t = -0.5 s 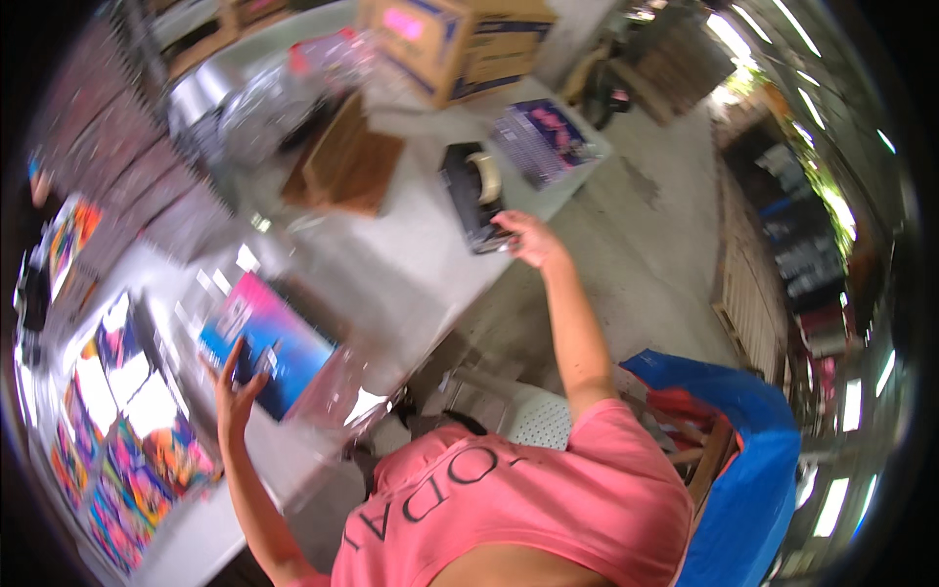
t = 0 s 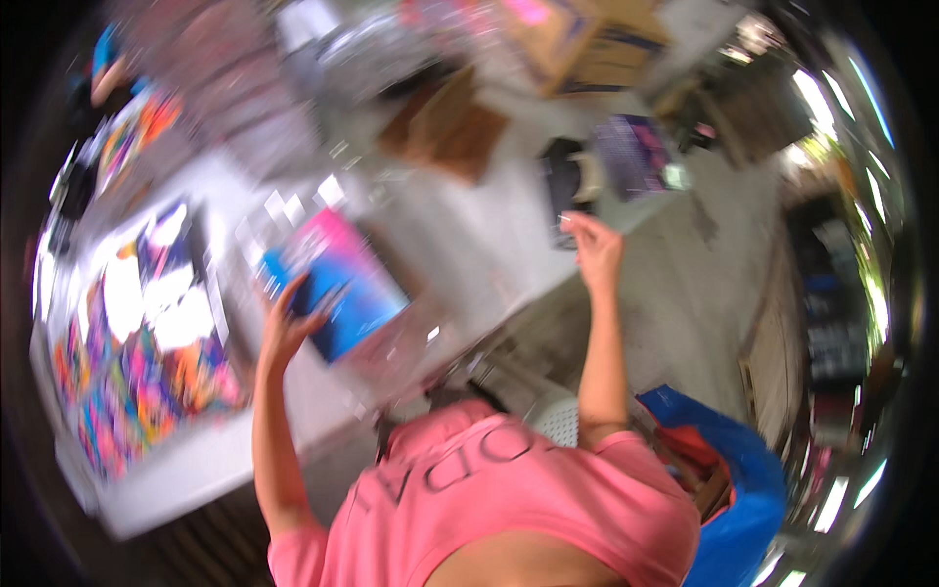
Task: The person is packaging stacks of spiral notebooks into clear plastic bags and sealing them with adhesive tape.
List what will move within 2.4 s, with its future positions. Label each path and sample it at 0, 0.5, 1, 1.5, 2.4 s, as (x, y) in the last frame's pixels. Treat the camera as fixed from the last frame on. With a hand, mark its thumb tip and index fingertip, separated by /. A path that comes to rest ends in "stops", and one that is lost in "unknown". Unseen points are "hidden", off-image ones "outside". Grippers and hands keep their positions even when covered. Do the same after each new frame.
stack of blue and pink spiral notebooks in clear plastic: (333, 285) (333, 285) (326, 293) (328, 336) (345, 320)
small piece of clear tape: (565, 223) (337, 280) hidden hidden hidden
left hand: (326, 320)/(310, 275) (350, 307)/(324, 261) (337, 356)/(257, 303) (349, 389)/(227, 323) (342, 384)/(285, 370)
right hand: (573, 232)/(569, 223) (329, 293)/(348, 269) (352, 294)/(363, 213) (371, 363)/(361, 232) (394, 353)/(401, 255)

